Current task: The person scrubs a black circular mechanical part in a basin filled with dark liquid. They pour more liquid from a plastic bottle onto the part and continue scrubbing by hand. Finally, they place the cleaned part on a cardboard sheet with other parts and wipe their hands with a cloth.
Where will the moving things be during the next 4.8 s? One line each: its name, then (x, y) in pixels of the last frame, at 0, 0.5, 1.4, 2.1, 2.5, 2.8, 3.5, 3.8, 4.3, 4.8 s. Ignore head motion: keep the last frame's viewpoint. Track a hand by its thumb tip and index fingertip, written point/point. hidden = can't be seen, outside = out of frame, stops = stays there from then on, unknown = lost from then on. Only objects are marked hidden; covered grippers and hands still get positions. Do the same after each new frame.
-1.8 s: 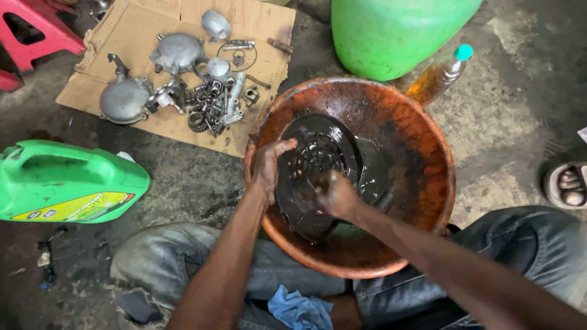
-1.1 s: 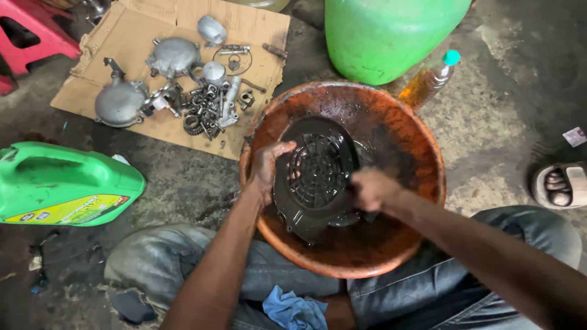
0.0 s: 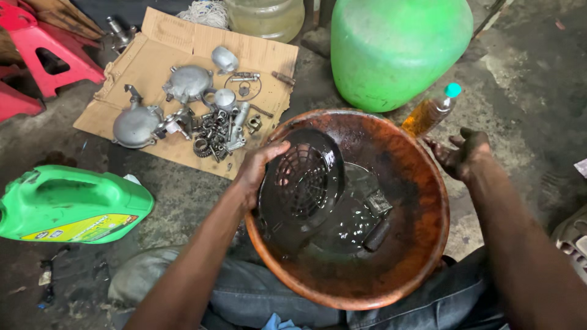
black round fan cover with grille: (301, 183) (310, 192) (333, 192) (337, 185) (343, 185) (344, 192) (352, 198) (354, 197) (352, 194) (362, 195)
clear plastic bottle with teal cap: (429, 112) (425, 126) (510, 140) outside outside outside outside outside outside outside
left hand: (286, 146)/(298, 150) (297, 143)/(308, 149) (337, 155)/(330, 143) (327, 160)/(329, 141) (334, 135)/(340, 138) (330, 129)/(331, 143) (296, 117)/(324, 144) (297, 129)/(316, 134) (297, 136)/(306, 130) (344, 167)/(339, 162)
right hand: (462, 132)/(449, 136) (434, 117)/(430, 121) (463, 116)/(438, 100) (475, 77)/(481, 70) (469, 62)/(473, 61) (452, 77)/(449, 65) (427, 91)/(424, 70) (429, 83)/(429, 80) (433, 91)/(432, 80) (443, 58)/(441, 56)

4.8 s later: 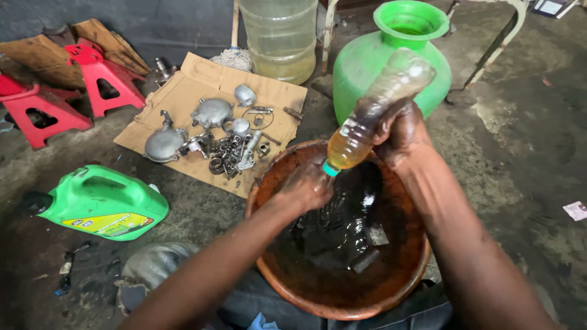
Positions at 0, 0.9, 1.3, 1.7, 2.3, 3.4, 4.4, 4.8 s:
black round fan cover with grille: (341, 209) (334, 209) (340, 213) (337, 221) (326, 210) (316, 216) (314, 204) (311, 204)
clear plastic bottle with teal cap: (378, 110) (376, 106) (402, 110) (440, 104) (445, 102) (439, 109) (444, 96) (432, 96)
left hand: (327, 184)/(324, 181) (318, 181)/(324, 166) (334, 189)/(321, 184) (324, 180)/(342, 172) (321, 169)/(318, 153) (334, 166)/(334, 164) (312, 158)/(332, 151) (332, 158)/(318, 153)
right hand: (382, 97)/(380, 96) (389, 86)/(381, 93) (404, 106)/(404, 101) (450, 93)/(444, 102) (461, 85)/(445, 96) (442, 100)/(440, 100) (461, 76)/(455, 79) (449, 80)/(444, 83)

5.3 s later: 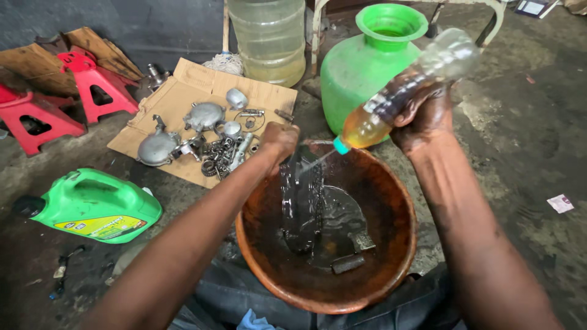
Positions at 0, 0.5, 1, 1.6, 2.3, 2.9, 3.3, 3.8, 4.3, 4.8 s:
black round fan cover with grille: (301, 200) (307, 202) (303, 196) (303, 196) (313, 191) (306, 178) (299, 173) (297, 171) (315, 202) (305, 190)
clear plastic bottle with teal cap: (406, 92) (386, 105) (379, 123) (374, 128) (387, 108) (370, 112) (377, 130) (394, 141) (382, 121) (418, 116)
left hand: (296, 134)/(291, 144) (272, 149)/(269, 157) (269, 147)/(282, 149) (293, 159)/(274, 145) (295, 164)/(305, 161) (291, 147)/(295, 150) (274, 150)/(287, 149) (260, 152)/(273, 151) (283, 176)/(294, 158) (287, 173)/(294, 163)
right hand: (415, 73)/(412, 79) (391, 82)/(389, 87) (388, 103)/(383, 105) (372, 120)/(369, 115) (385, 107)/(383, 99) (368, 103)/(363, 102) (378, 133)/(372, 119) (407, 115)/(396, 117) (405, 101)/(386, 103) (416, 105)/(405, 109)

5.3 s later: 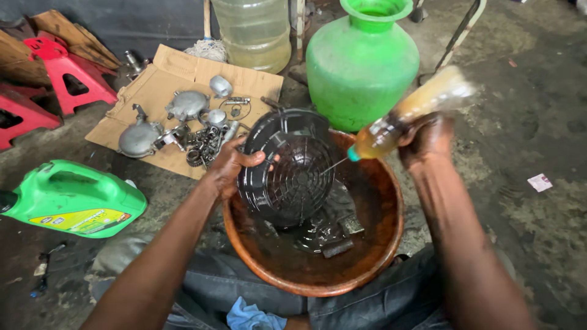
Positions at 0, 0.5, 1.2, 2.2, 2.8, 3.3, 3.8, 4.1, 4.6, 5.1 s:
black round fan cover with grille: (289, 168) (288, 160) (305, 184) (325, 182) (314, 192) (306, 191) (307, 187) (301, 188) (294, 167) (308, 173)
clear plastic bottle with teal cap: (409, 114) (394, 121) (399, 103) (376, 104) (380, 98) (391, 103) (385, 94) (387, 88) (390, 119) (368, 117)
left hand: (266, 157)/(271, 143) (264, 156)/(268, 140) (257, 176)/(272, 170) (275, 179)/(274, 176) (270, 184)/(284, 173) (271, 184)/(281, 176) (267, 185)/(278, 174) (268, 184)/(275, 177) (267, 178)/(276, 177) (267, 177)/(271, 172)
right hand: (420, 106)/(416, 103) (409, 100)/(400, 96) (405, 89)/(397, 93) (395, 80)/(385, 83) (402, 90)/(397, 88) (402, 93)/(400, 85) (390, 91)/(395, 78) (399, 89)/(406, 74) (394, 114)/(395, 104) (372, 100)/(370, 106)

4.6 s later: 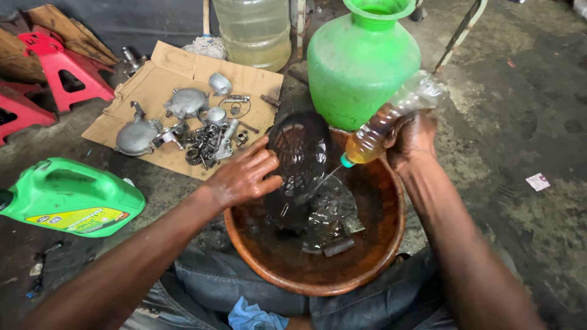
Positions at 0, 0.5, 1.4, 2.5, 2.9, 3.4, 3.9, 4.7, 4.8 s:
black round fan cover with grille: (297, 167) (312, 173) (304, 160) (296, 156) (315, 189) (306, 179) (303, 180) (310, 170) (313, 156)
clear plastic bottle with teal cap: (393, 119) (371, 120) (364, 126) (403, 117) (416, 150) (414, 154) (416, 162) stops
left hand: (269, 178)/(278, 177) (270, 177)/(274, 172) (280, 176)/(284, 175) (275, 160)/(283, 160) (285, 168)/(304, 152) (293, 158)/(306, 140) (286, 157)/(301, 139) (270, 158)/(255, 141) (268, 148)/(256, 128)
right hand: (398, 114)/(400, 104) (376, 100)/(375, 106) (360, 117)/(357, 114) (417, 116)/(411, 107) (426, 141)/(416, 140) (435, 151)/(413, 147) (434, 167)/(422, 170) (347, 163)/(363, 143) (358, 157)/(370, 136)

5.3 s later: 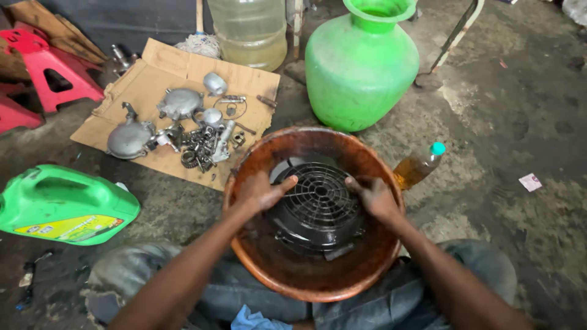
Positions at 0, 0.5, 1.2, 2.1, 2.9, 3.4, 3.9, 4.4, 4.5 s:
black round fan cover with grille: (317, 200) (322, 178) (311, 202) (312, 204) (316, 177) (316, 176) (293, 172) (162, 54) (162, 59)
left hand: (295, 182)/(278, 160) (298, 175)/(262, 140) (285, 179)/(262, 171) (283, 182)/(264, 168) (289, 156)/(265, 136) (281, 167)/(258, 140) (253, 159)/(243, 174) (120, 69)/(139, 92) (156, 92)/(172, 107)
right hand: (345, 179)/(355, 175) (363, 173)/(373, 151) (340, 181)/(358, 159) (340, 181)/(370, 155) (348, 166)/(359, 143) (350, 163)/(366, 141) (364, 149)/(354, 159) (347, 184)/(340, 183) (344, 188)/(342, 184)

